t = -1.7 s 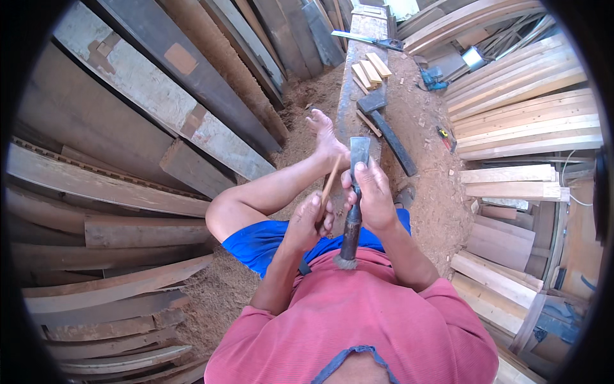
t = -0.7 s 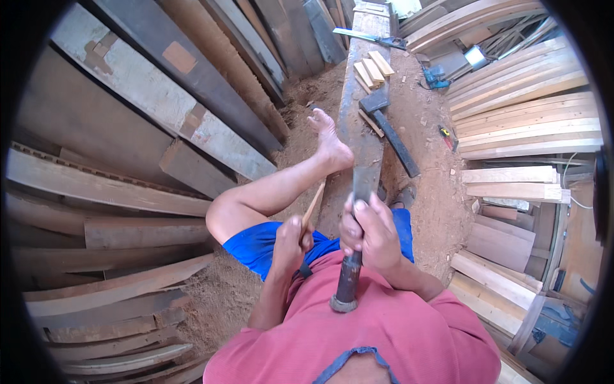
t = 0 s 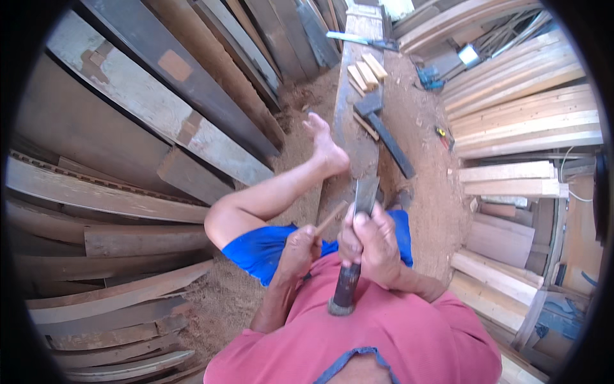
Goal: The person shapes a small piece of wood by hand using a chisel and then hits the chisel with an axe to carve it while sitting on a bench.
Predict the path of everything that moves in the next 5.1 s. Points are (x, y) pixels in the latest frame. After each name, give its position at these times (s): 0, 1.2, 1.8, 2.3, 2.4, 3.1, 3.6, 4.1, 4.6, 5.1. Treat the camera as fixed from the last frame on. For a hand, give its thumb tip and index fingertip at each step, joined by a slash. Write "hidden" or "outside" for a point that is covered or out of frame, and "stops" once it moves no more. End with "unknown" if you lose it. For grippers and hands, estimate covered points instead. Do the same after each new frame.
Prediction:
chisel with dark handle: (354, 250) (359, 247) (341, 251) (400, 231) (386, 215) (372, 205) (335, 252) (342, 248) (335, 248) (388, 247)
thin tapered wooden peg: (326, 222) (329, 224) (327, 200) (316, 235) (325, 214) (342, 206) (332, 174) (334, 176) (331, 174) (323, 241)
left hand: (309, 223)/(318, 239) (315, 227)/(323, 242) (312, 207)/(324, 222) (309, 239)/(314, 252) (313, 222)/(320, 230) (334, 206)/(345, 219) (321, 187)/(330, 191) (323, 207)/(331, 209) (317, 198)/(324, 204) (315, 242)/(317, 247)
right hand: (356, 209)/(348, 213) (365, 206)/(355, 209) (339, 212)/(329, 217) (416, 195)/(405, 197) (394, 179)/(388, 181) (364, 178)/(357, 175) (333, 208)/(323, 211) (345, 212)/(335, 217) (332, 206)/(323, 210) (397, 208)/(385, 213)

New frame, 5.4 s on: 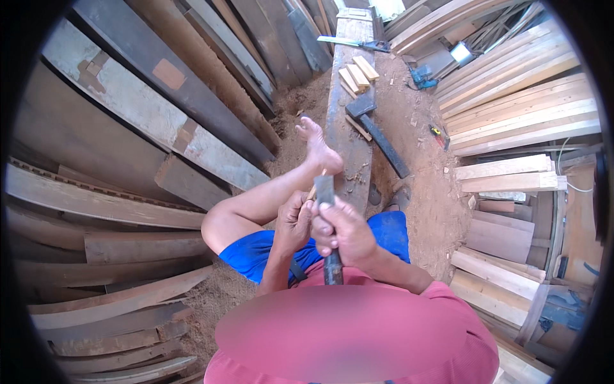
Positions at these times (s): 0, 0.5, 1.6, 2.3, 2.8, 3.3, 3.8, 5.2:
chisel with dark handle: (330, 245) (366, 213) (343, 235) (341, 248) (335, 249) (349, 206) (347, 210) (325, 250)
thin tapered wooden peg: (313, 192) (320, 206) (329, 186) (319, 203) (323, 187) (325, 196) (312, 176) (317, 180)
left hand: (309, 203)/(312, 211) (314, 220)/(321, 225) (316, 190)/(329, 201) (304, 208)/(317, 223) (313, 200)/(322, 213) (318, 207)/(325, 212) (304, 185)/(317, 196) (299, 204)/(309, 219)
right hand: (328, 202)/(321, 209) (356, 184)/(355, 186) (346, 190)/(338, 190) (347, 205)/(338, 208) (332, 213)/(324, 218) (338, 176)/(339, 179) (350, 173)/(343, 165) (325, 209)/(318, 212)

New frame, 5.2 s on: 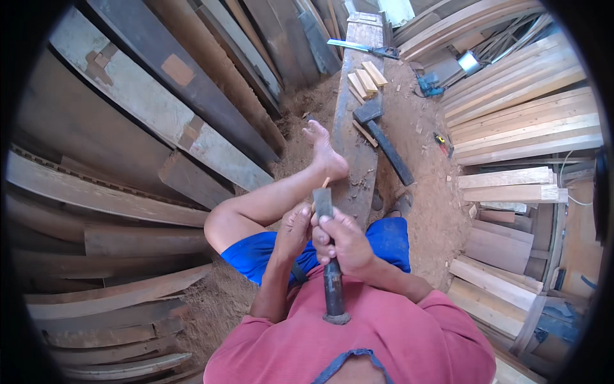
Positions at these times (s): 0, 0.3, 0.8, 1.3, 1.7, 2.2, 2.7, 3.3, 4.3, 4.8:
chisel with dark handle: (329, 256) (375, 243) (367, 220) (338, 253) (379, 246) (362, 219) (334, 256) (347, 245) (357, 226) (353, 225)
thin tapered wooden peg: (323, 186) (312, 229) (338, 213) (339, 181) (327, 238) (334, 217) (336, 183) (316, 199) (328, 214) (325, 204)
left hand: (304, 210)/(314, 224) (302, 238)/(312, 248) (325, 221)/(335, 230) (322, 193)/(333, 203) (315, 240)/(319, 253) (321, 214)/(338, 231) (316, 197)/(324, 209) (303, 198)/(317, 213) (315, 213)/(327, 231) (316, 204)/(331, 215)
right hand: (331, 216)/(324, 218) (380, 205)/(372, 205) (354, 192)/(353, 195) (338, 210)/(331, 213) (388, 207)/(378, 208) (350, 189)/(349, 194) (332, 215)/(325, 217) (352, 201)/(344, 203) (349, 192)/(344, 193) (360, 184)/(351, 182)

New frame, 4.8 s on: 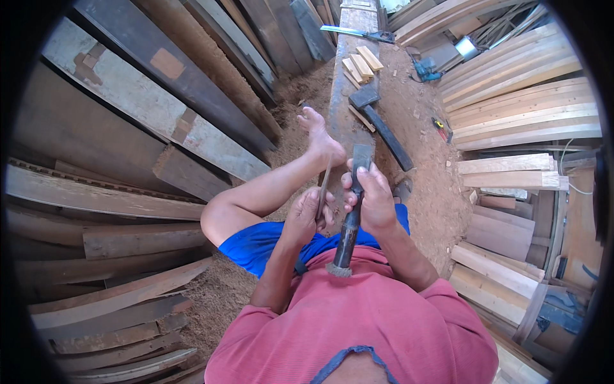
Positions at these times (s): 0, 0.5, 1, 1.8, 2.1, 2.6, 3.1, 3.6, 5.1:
chisel with dark handle: (352, 211) (327, 249) (357, 217) (356, 240) (337, 242) (376, 214) (383, 197) (356, 225) (399, 229)
thin tapered wooden peg: (323, 190) (322, 173) (328, 202) (327, 214) (331, 172) (325, 191) (348, 191) (336, 170) (368, 191)
left hand: (314, 191)/(330, 201) (307, 184)/(318, 197) (316, 209)/(322, 215) (314, 220)/(321, 228) (309, 189)/(319, 205) (316, 202)/(323, 210) (334, 193)/(346, 206) (329, 179)/(336, 188) (354, 197)/(355, 177)
right hand: (359, 169)/(349, 167) (321, 205)/(314, 212) (348, 180)/(348, 183) (364, 198)/(353, 203) (337, 197)/(328, 202) (370, 177)/(367, 178) (369, 168)/(365, 167) (364, 178)/(354, 176) (380, 209)/(383, 218)

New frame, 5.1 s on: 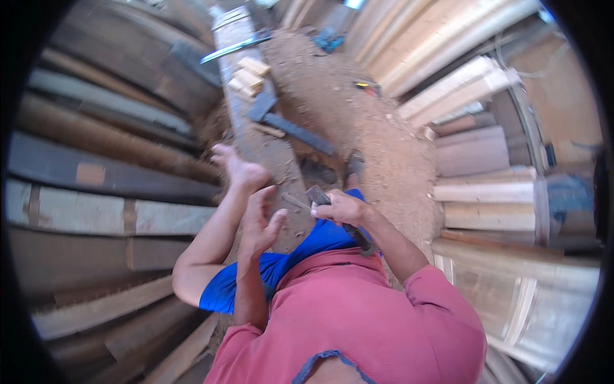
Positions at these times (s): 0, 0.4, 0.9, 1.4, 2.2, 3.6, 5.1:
chisel with dark handle: (343, 220) (386, 213) (400, 191) (369, 208) (367, 189) (367, 192) (373, 189)
short grey-brown plank: (158, 253) (158, 253) (158, 253) (158, 253) (155, 256) (169, 261) (194, 279)
left hand: (283, 213)/(275, 194) (299, 211)/(297, 199) (307, 212)/(303, 202) (269, 229)/(261, 219) (145, 255)/(128, 256) (158, 256)/(145, 260) (194, 286)/(173, 290)
right hand: (315, 211)/(324, 216) (384, 185)/(383, 190) (399, 168)/(398, 174) (353, 199)/(357, 197) (356, 189)/(358, 191) (358, 193)/(360, 196) (365, 193)/(368, 196)

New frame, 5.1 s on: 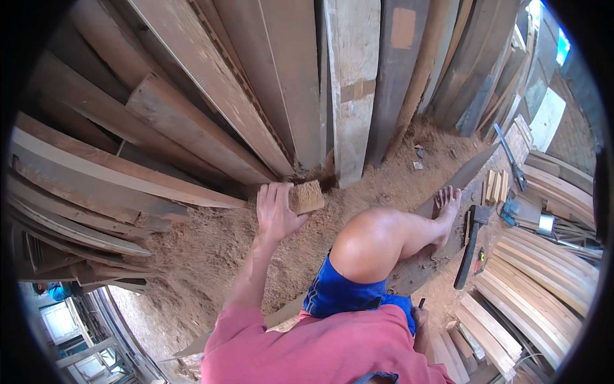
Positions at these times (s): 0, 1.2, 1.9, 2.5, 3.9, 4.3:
chisel with dark handle: (420, 312) (416, 318) (412, 317) (405, 322) (456, 269) (445, 261)
short grey-brown plank: (302, 195) (301, 149) (300, 142) stops
small square wooden stick: (466, 227) (466, 227) (466, 227) (466, 227) (466, 227) (453, 225)
left hand: (307, 209)/(290, 185) (298, 118)/(282, 98) (281, 108)/(265, 94) (342, 209)/(336, 210) (467, 321)/(451, 321) (437, 226)/(431, 227)
right hand: (414, 307)/(413, 310) (414, 311)/(412, 314) (413, 309)/(411, 312) (408, 313)/(406, 314) (458, 248)/(462, 243) (447, 243)/(452, 242)

